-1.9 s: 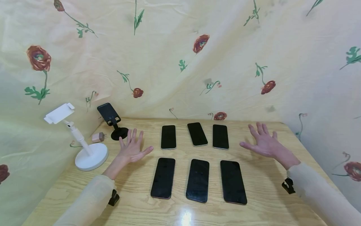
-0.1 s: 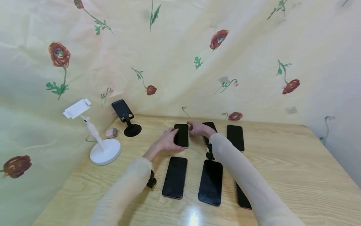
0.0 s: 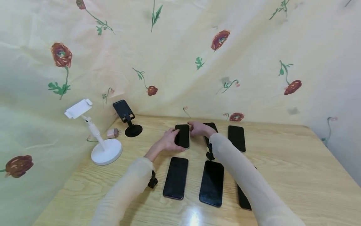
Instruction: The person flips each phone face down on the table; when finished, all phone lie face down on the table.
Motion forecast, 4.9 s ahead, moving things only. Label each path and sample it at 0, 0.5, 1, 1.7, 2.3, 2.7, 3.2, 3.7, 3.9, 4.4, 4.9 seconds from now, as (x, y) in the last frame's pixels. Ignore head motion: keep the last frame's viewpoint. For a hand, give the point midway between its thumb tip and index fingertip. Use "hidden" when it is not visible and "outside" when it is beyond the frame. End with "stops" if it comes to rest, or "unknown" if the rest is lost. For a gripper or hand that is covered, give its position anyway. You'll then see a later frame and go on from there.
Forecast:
white smartphone: (182, 136) (182, 136) (182, 137) (182, 136) (182, 134) (181, 133) (181, 132) (178, 132) (178, 132) stops
left hand: (187, 139) (186, 139) (186, 140) (186, 140) (185, 139) (185, 138) (186, 137) (184, 135) (184, 134) (182, 135) (180, 135)
right hand: (195, 128) (194, 131) (194, 133) (194, 131) (193, 128) (191, 127) (190, 126) (186, 126) (185, 126) (183, 127) (181, 128)

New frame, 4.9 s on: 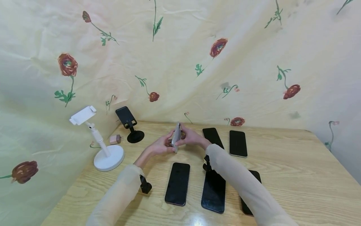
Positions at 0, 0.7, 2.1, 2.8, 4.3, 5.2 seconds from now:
left hand: (182, 139) (180, 139) (175, 143) (175, 144) (177, 145) (180, 143)
right hand: (182, 133) (182, 135) (180, 140) (180, 141) (180, 141) (214, 132)

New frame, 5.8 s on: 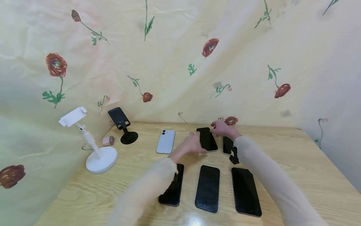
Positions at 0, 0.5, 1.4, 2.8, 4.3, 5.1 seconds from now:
left hand: (209, 141) (215, 143) (215, 145) (213, 143) (211, 139) (207, 138)
right hand: (217, 128) (215, 130) (216, 131) (216, 130) (213, 129) (208, 129)

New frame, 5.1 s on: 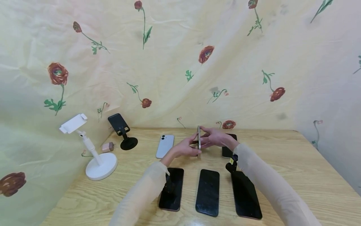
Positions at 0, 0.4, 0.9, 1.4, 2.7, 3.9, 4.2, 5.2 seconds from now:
left hand: (206, 141) (202, 142) (201, 142) (200, 142) (198, 146) (200, 152) (199, 150) (197, 149)
right hand: (206, 133) (203, 133) (201, 135) (201, 137) (201, 143) stops

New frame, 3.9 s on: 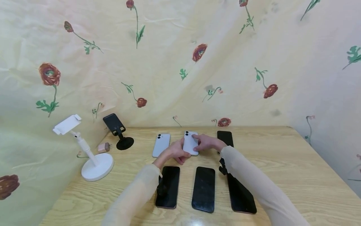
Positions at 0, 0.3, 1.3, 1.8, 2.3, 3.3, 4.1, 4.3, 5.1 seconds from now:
left hand: (195, 150) (195, 148) (193, 147) (196, 145) (218, 144) (230, 148) stops
right hand: (198, 143) (199, 142) (198, 142) (211, 135) unknown

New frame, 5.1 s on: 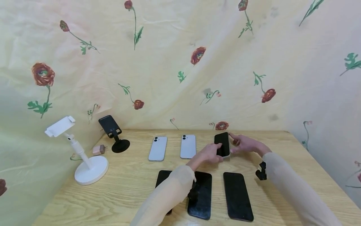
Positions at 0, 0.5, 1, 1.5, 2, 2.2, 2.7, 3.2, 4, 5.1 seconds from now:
white smartphone: (222, 144) (222, 143) (220, 142) (219, 141) (217, 141) (216, 141) (215, 142) (213, 143) (216, 145) (215, 146)
left hand: (228, 151) (228, 150) (227, 148) (226, 146) (224, 144) (223, 144) (222, 144) (221, 144) (221, 146) (219, 154)
right hand: (235, 143) (234, 141) (231, 138) (227, 137) (225, 137) (224, 137) (222, 137) (221, 138) (220, 141) (220, 146)

